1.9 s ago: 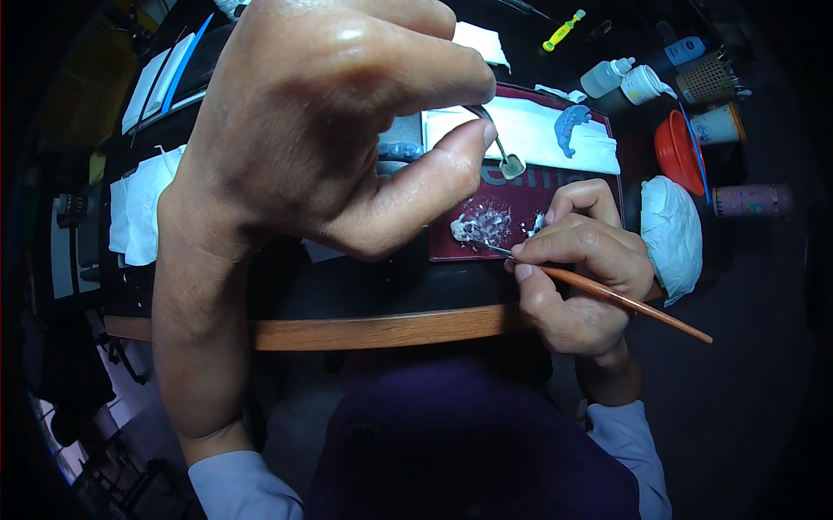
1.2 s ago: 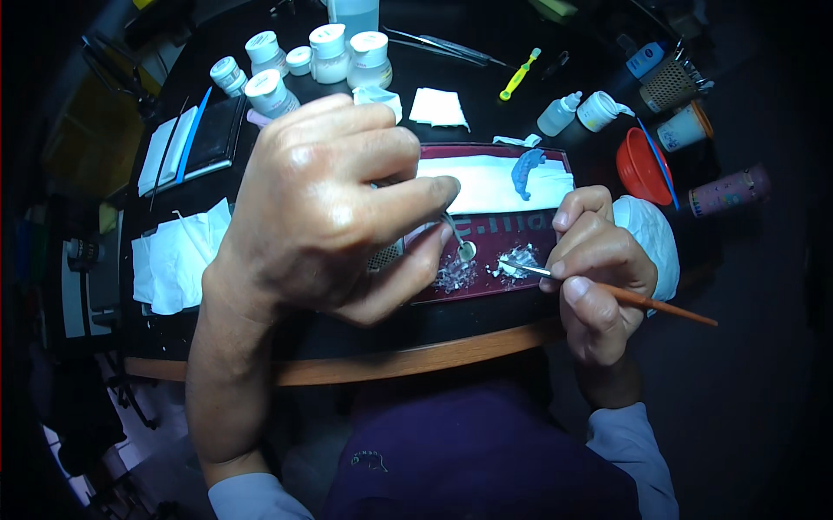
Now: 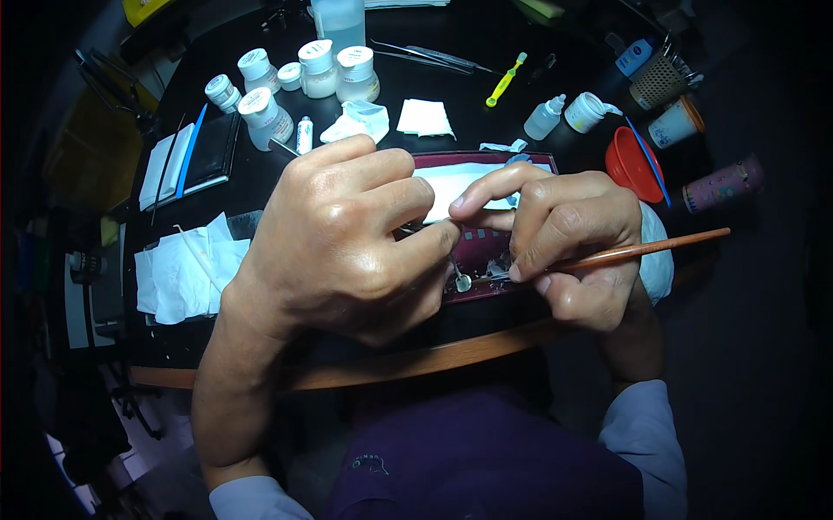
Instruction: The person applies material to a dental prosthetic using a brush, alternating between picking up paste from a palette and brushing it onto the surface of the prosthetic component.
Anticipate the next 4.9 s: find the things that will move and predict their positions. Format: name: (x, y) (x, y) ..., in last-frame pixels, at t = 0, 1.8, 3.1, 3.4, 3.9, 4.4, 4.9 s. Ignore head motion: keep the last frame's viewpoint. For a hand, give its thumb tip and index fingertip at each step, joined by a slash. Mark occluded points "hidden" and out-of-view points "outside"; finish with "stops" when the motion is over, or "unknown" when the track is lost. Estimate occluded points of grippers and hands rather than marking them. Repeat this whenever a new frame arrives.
wooden-handled fine brush: (605, 257) (600, 262) (602, 265) (722, 201) (656, 189) (655, 198) (654, 199)
metal tweezers with dental crown: (453, 263) (454, 268) (455, 267) (413, 201) (360, 126) (324, 98) (323, 102)
blue dental arch model: (518, 161) (518, 161) (518, 161) (518, 161) (518, 161) (518, 161) (510, 176)
left hand: (422, 260)/(415, 241) (412, 262)/(431, 237) (410, 261)/(439, 234) (377, 205)/(407, 163) (345, 135)/(349, 110) (307, 110)/(312, 84) (317, 111)/(315, 96)
right hand: (548, 275)/(531, 276) (549, 275)/(528, 280) (551, 274)/(533, 278) (696, 170)/(693, 151) (647, 164)/(643, 153) (662, 167)/(652, 150) (529, 162)/(516, 153)

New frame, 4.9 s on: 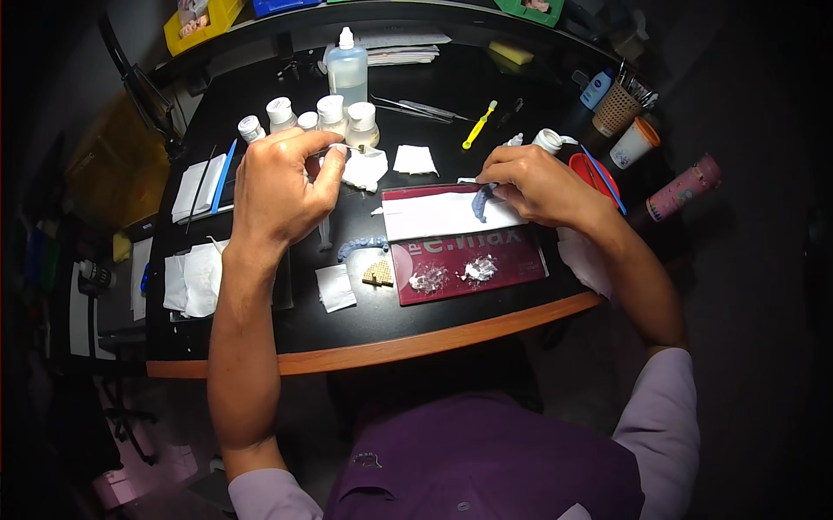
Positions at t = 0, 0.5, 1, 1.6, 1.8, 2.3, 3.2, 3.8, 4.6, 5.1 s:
metal tweezers with dental crown: (341, 146) (346, 147) (351, 147) (358, 150) (357, 151) (358, 151) (361, 153) (352, 149) (360, 150) (371, 173)
blue dental arch model: (480, 201) (484, 200) (455, 160) (451, 153) stops
folded white paper towel: (452, 213) (452, 213) (452, 213) (447, 212) (449, 212) (447, 214) (454, 246) (450, 243) (469, 221) (465, 208)
maroon glass mixing palette: (463, 244) (463, 244) (463, 244) (463, 244) (463, 244) (463, 244) (463, 244) (457, 240) (471, 214) (464, 204)
left hand: (337, 152)/(335, 140) (337, 150)/(336, 137) (342, 152)/(340, 139) (346, 151)/(345, 139) (346, 156)/(344, 142) (346, 155)/(344, 143) (349, 157)/(348, 146) (343, 156)/(342, 145) (348, 159)/(347, 149) (365, 178)/(363, 166)
right hand: (496, 191)/(486, 184) (502, 183)/(497, 181) (486, 153)/(476, 150) (502, 209)/(496, 194) (502, 213)/(500, 206) (502, 211)/(494, 202) (516, 275)/(510, 267) (461, 296)/(463, 274) (520, 265)/(516, 225) (518, 242)/(513, 208)

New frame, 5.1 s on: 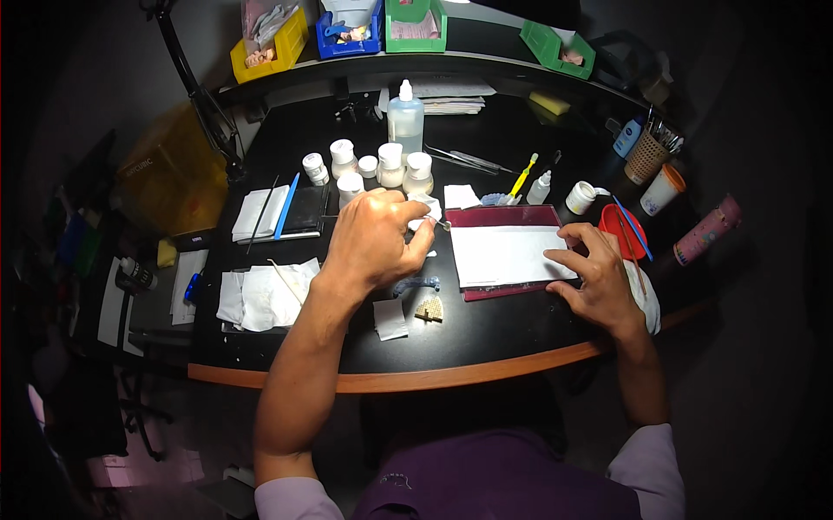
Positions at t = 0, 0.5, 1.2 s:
metal tweezers with dental crown: (431, 218) (436, 228) (411, 236)
folded white paper towel: (510, 255) (501, 244) (516, 237)
maroon glass mixing palette: (509, 251) (502, 240) (517, 229)
left hand: (426, 223)/(423, 212) (435, 234)/(432, 224) (406, 238)/(415, 220)
right hand: (556, 287)/(553, 256) (547, 277)/(537, 240) (483, 315)/(490, 313)

